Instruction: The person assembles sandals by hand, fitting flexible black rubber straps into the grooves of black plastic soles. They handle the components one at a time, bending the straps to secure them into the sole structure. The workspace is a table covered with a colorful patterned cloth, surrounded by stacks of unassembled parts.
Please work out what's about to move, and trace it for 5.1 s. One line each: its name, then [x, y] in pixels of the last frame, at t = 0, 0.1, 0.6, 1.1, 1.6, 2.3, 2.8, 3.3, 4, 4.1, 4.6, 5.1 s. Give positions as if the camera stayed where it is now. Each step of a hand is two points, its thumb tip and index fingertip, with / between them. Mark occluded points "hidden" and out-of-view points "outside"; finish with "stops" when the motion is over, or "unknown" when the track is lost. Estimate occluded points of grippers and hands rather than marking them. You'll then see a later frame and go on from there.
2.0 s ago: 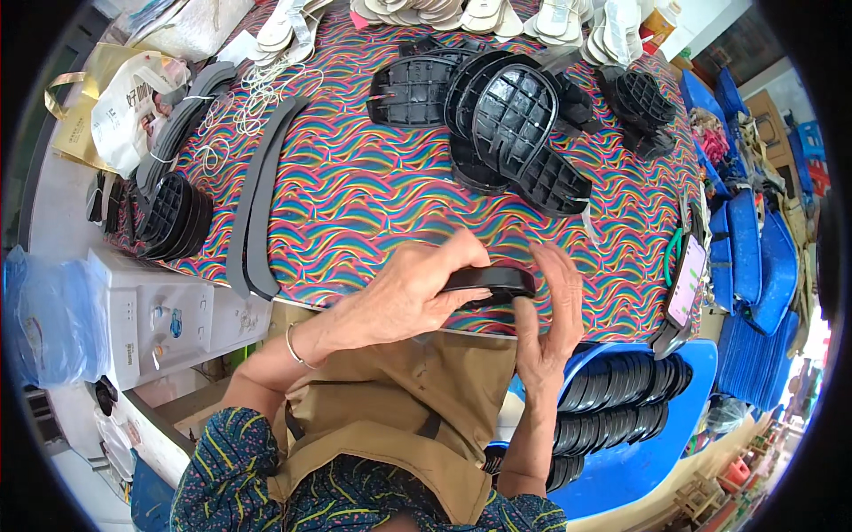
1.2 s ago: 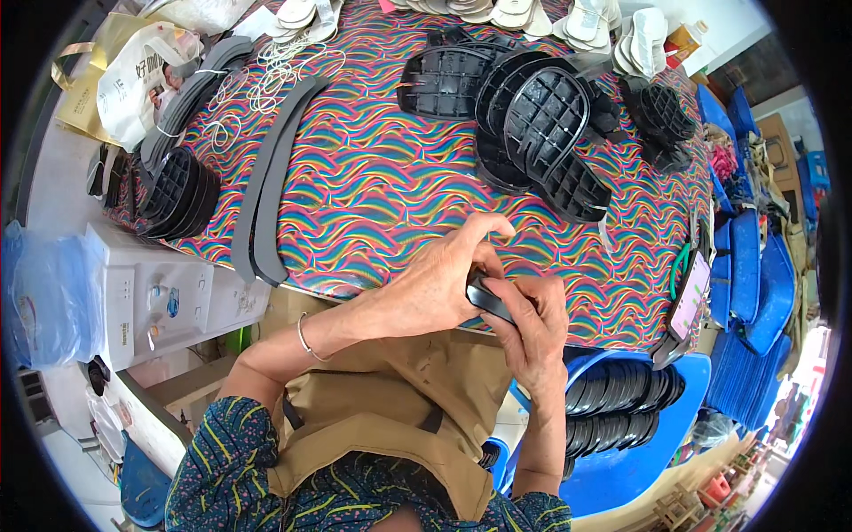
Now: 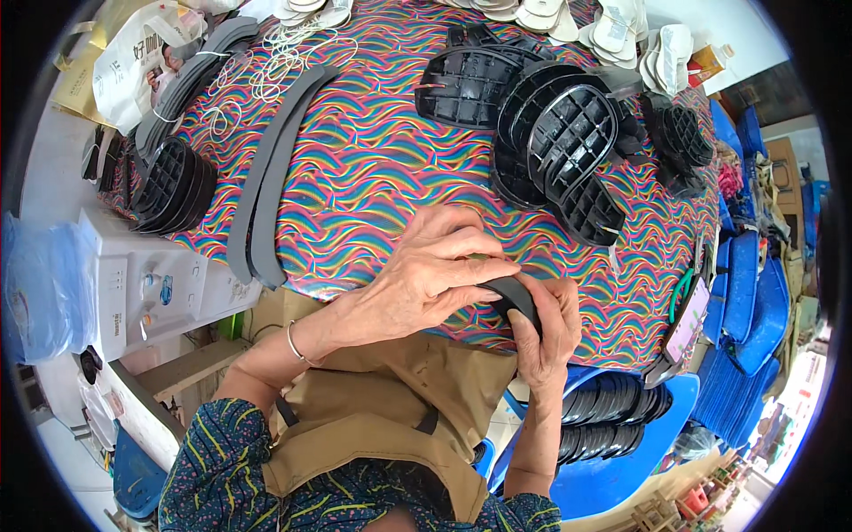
black plastic heel sole with edge strip: [511, 298] [512, 298] [525, 302] [511, 292] [519, 287] [528, 298] [506, 289] [500, 287] [502, 352] [509, 342] [551, 317] [522, 314]
left hand: [487, 302]/[504, 272] [485, 291]/[496, 262] [500, 276]/[486, 237] [462, 299]/[493, 271] [465, 292]/[510, 268] [478, 287]/[516, 283] [474, 288]/[513, 275] [470, 288]/[506, 271] [488, 363]/[502, 368] [489, 358]/[511, 365] [490, 270]/[517, 274] [486, 261]/[507, 284]
right hand: [503, 312]/[519, 276] [506, 309]/[521, 274] [550, 296]/[559, 274] [566, 311]/[565, 286] [516, 291]/[531, 286] [546, 300]/[547, 288] [526, 305]/[539, 295] [514, 298]/[529, 300] [567, 318]/[529, 308] [568, 315]/[537, 296] [598, 342]/[586, 314] [572, 343]/[566, 309]

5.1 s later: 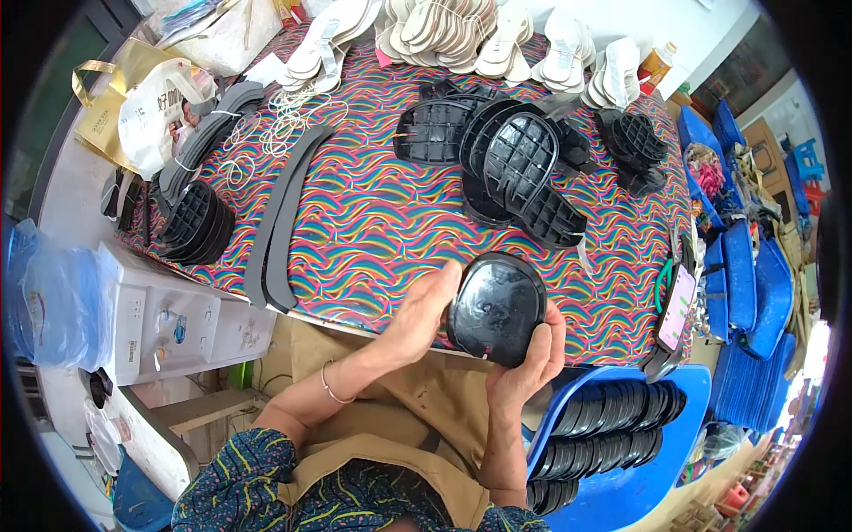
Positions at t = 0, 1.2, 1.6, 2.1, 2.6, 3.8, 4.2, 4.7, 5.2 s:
black plastic heel sole with edge strip: [498, 309] [473, 321] [473, 311] [445, 292] [452, 277] [470, 277] [453, 289] [456, 310] [416, 314]
left hand: [460, 264]/[483, 286] [467, 295]/[483, 287] [460, 290]/[485, 264] [433, 258]/[481, 243] [406, 211]/[485, 224] [424, 223]/[461, 218] [424, 228]/[475, 230] [446, 264]/[476, 258] [431, 313]/[433, 251]
right hand: [547, 328]/[539, 302] [512, 313]/[504, 292] [518, 308]/[504, 290] [491, 282]/[467, 269] [503, 289]/[487, 262] [476, 334]/[490, 323] [498, 318]/[509, 297] [504, 287]/[506, 279] [486, 279]/[486, 284]

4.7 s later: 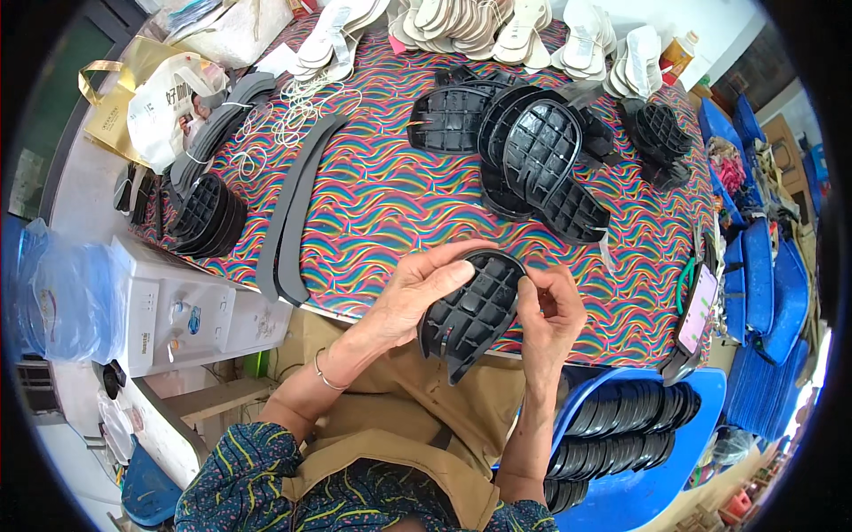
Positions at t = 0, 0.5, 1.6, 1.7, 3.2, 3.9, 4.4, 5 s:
black plastic heel sole with edge strip: [471, 309] [425, 314] [191, 208] stops
curved gray rubber strip: [280, 205] [280, 205] [280, 205] [280, 205] [363, 244] [493, 362] [521, 311] [574, 298]
curved gray rubber strip: hidden hidden hidden hidden [354, 266] [299, 186] stops
left hand: [462, 261]/[494, 254] [445, 312]/[448, 246] [293, 197]/[278, 171] [299, 195]/[284, 171] [356, 236]/[374, 222] [428, 276]/[441, 246] [505, 274]/[504, 253] [501, 217]/[503, 190]
right hand: [523, 284]/[525, 276] [504, 276]/[503, 281] [374, 283]/[367, 273] [356, 284]/[349, 272] [373, 236]/[376, 238] [506, 311]/[490, 330] [562, 287]/[556, 282] [603, 267]/[603, 250]

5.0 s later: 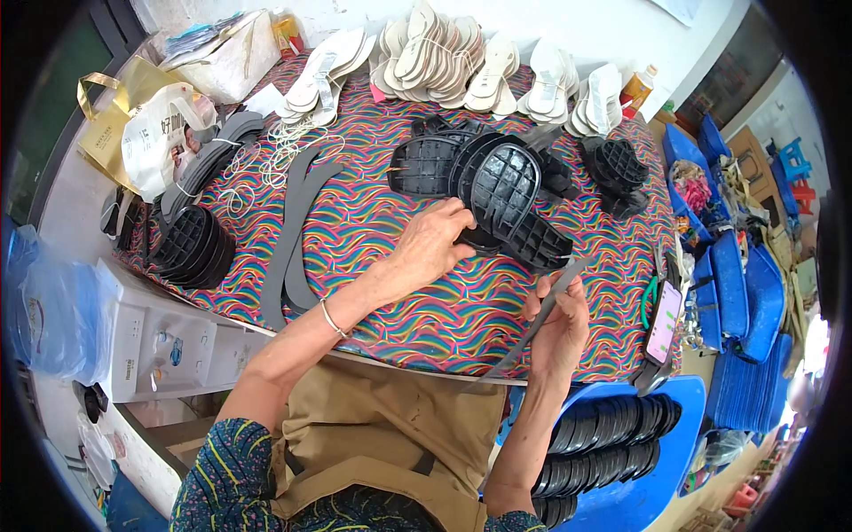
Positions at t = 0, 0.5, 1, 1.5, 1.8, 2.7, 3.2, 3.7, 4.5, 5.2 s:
black plastic heel sole: [506, 186] [511, 183] [480, 151] [459, 165] [459, 165] [357, 77] [435, 307] [446, 315] [447, 328] [456, 327]
stack of black heel soles: [466, 168] [466, 168] [466, 166] [444, 181] [441, 184] [500, 185] [493, 183] stops
curved gray rubber strip: [539, 319] [519, 332] [509, 341] hidden hidden [516, 293] [581, 394] [518, 374] [494, 321] [498, 318]
left hand: [470, 253]/[471, 229] [478, 239]/[500, 216] [483, 136]/[479, 145] [482, 153]/[478, 159] [487, 153]/[483, 159] [357, 55]/[346, 78] [484, 329]/[465, 303] [445, 319]/[462, 283] [457, 316]/[459, 290] [465, 314]/[468, 294]
right hand: [564, 290]/[564, 275] [529, 282]/[540, 269] [525, 288]/[536, 278] [463, 227]/[469, 215] [451, 213]/[458, 201] [532, 231]/[534, 212] [606, 379]/[604, 367] [521, 350]/[515, 345] [494, 327]/[490, 316] [497, 333]/[497, 309]

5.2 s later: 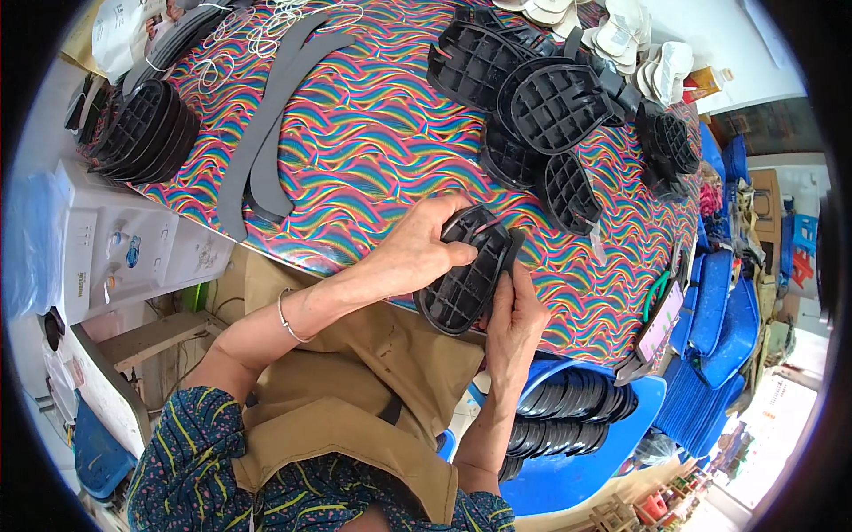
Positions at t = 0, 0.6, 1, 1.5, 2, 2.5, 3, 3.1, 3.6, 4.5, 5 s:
black plastic heel sole: [463, 271] [471, 249] [473, 250] [479, 286] [419, 287] [425, 289] [420, 296] [420, 293] [424, 289] [437, 303] [431, 350]
curved gray rubber strip: [509, 266] [499, 298] [497, 298] [483, 266] [440, 306] [442, 303] [440, 342] [436, 347] [436, 334] [459, 319] [508, 351]
left hand: [476, 255]/[484, 229] [475, 227]/[486, 201] [474, 223]/[482, 200] [445, 295]/[466, 245] [432, 301]/[427, 261] [434, 318]/[457, 268] [415, 336]/[437, 284] [410, 335]/[429, 281] [411, 328]/[432, 255] [422, 289]/[471, 297] [439, 355]/[485, 331]
right hand: [504, 282]/[510, 254] [485, 313]/[477, 304] [481, 318]/[479, 301] [512, 324]/[539, 290] [474, 316]/[480, 291] [463, 326]/[473, 294] [460, 364]/[464, 363] [459, 381]/[474, 373] [453, 340]/[457, 334] [469, 306]/[464, 309] [556, 373]/[561, 355]

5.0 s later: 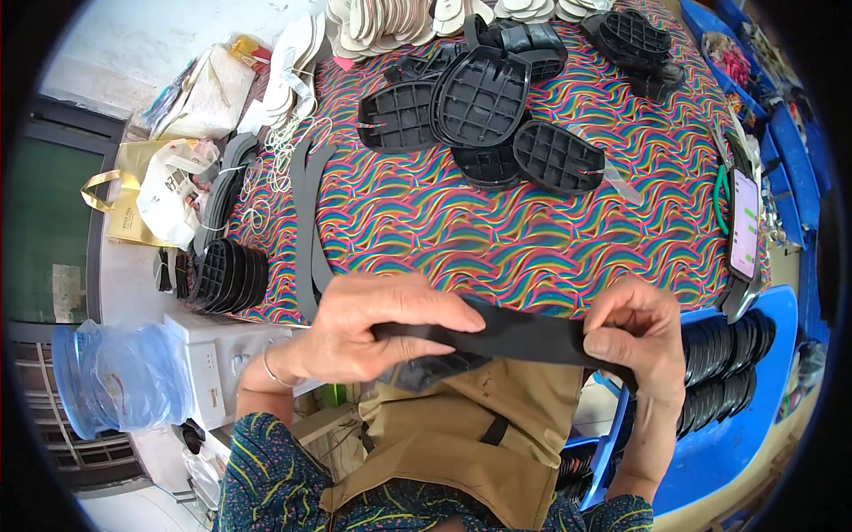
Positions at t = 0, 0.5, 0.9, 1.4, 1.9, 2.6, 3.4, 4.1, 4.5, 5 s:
black plastic heel sole: [429, 352] [434, 345] [452, 328] [500, 308] [503, 303] [507, 325] [566, 301] [563, 292] [550, 303] [518, 299]
curved gray rubber strip: [513, 335] [484, 321] [483, 272] [507, 243] [503, 251] [513, 274] [551, 239] [563, 233] [557, 245] [534, 241]
left hand: [446, 356]/[470, 323] [444, 332]/[427, 285] [457, 302]/[440, 251] [498, 280]/[479, 228] [496, 281]/[481, 234] [515, 303]/[510, 257] [479, 260]/[536, 236] [515, 298]/[516, 253] [517, 281]/[526, 252] [510, 301]/[521, 229]
right hand: [585, 342]/[589, 320] [533, 365]/[542, 348] [512, 351]/[522, 346] [566, 316]/[533, 289] [537, 322]/[533, 303] [553, 290]/[547, 269] [625, 269]/[601, 252] [618, 282]/[614, 255] [609, 289]/[599, 261] [582, 287]/[569, 260]

